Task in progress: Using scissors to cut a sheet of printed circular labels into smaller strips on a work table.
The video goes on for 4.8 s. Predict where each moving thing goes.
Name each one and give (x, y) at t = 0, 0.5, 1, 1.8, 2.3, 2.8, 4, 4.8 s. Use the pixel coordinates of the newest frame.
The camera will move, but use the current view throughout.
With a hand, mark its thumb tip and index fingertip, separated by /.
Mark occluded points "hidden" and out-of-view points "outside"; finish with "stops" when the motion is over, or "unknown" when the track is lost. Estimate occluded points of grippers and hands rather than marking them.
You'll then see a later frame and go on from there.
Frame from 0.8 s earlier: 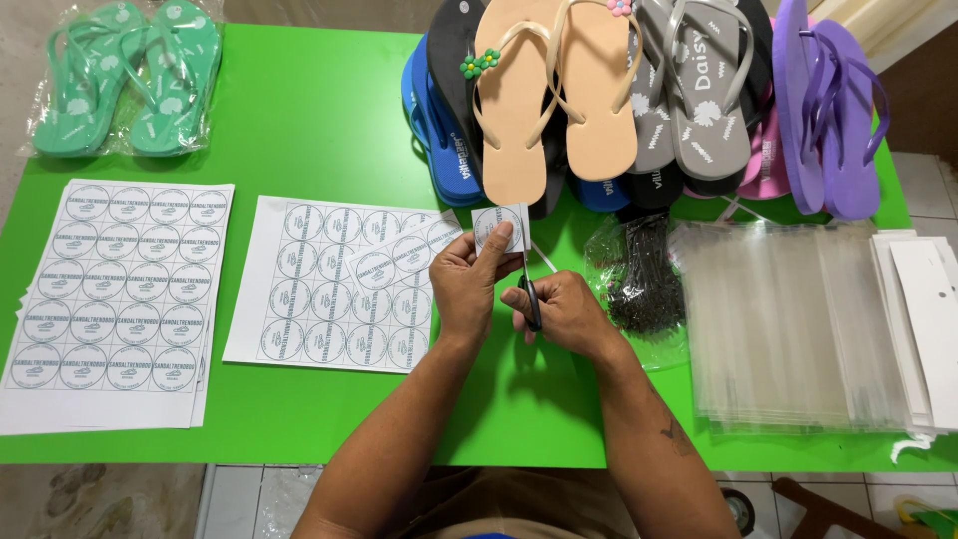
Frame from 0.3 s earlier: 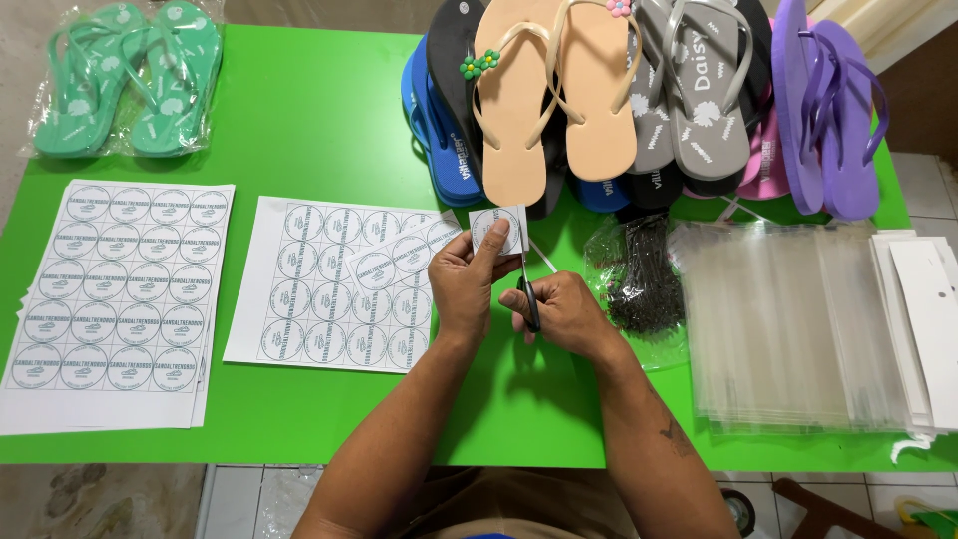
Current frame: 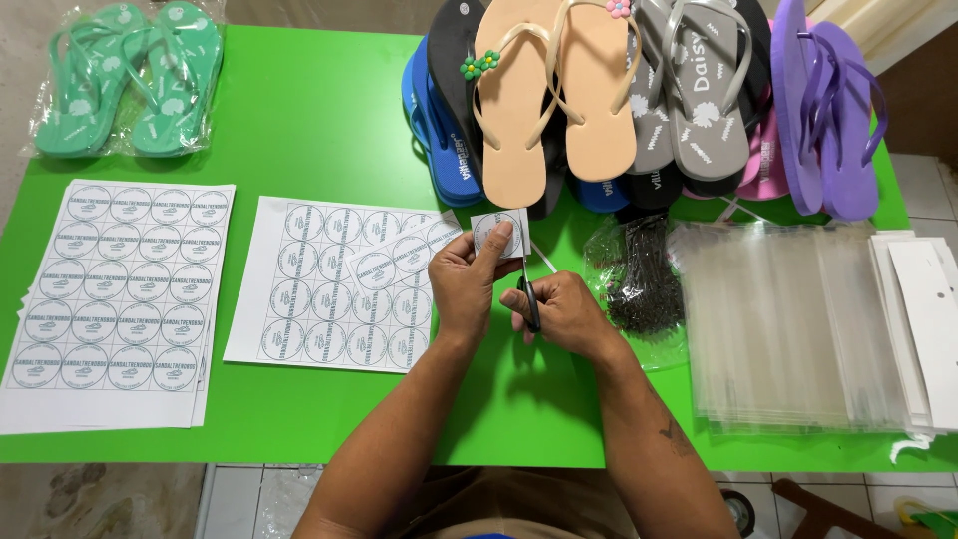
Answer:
black-handled scissors: (527, 284) (528, 285) (528, 283) (531, 282) (531, 281) (534, 279) (534, 278) (594, 244)
right hand: (497, 291)/(515, 329) (498, 291)/(516, 329) (499, 289)/(517, 327) (501, 289)/(518, 325) (501, 289)/(520, 325) (504, 287)/(521, 325) (505, 285)/(523, 322) (594, 225)/(543, 264)

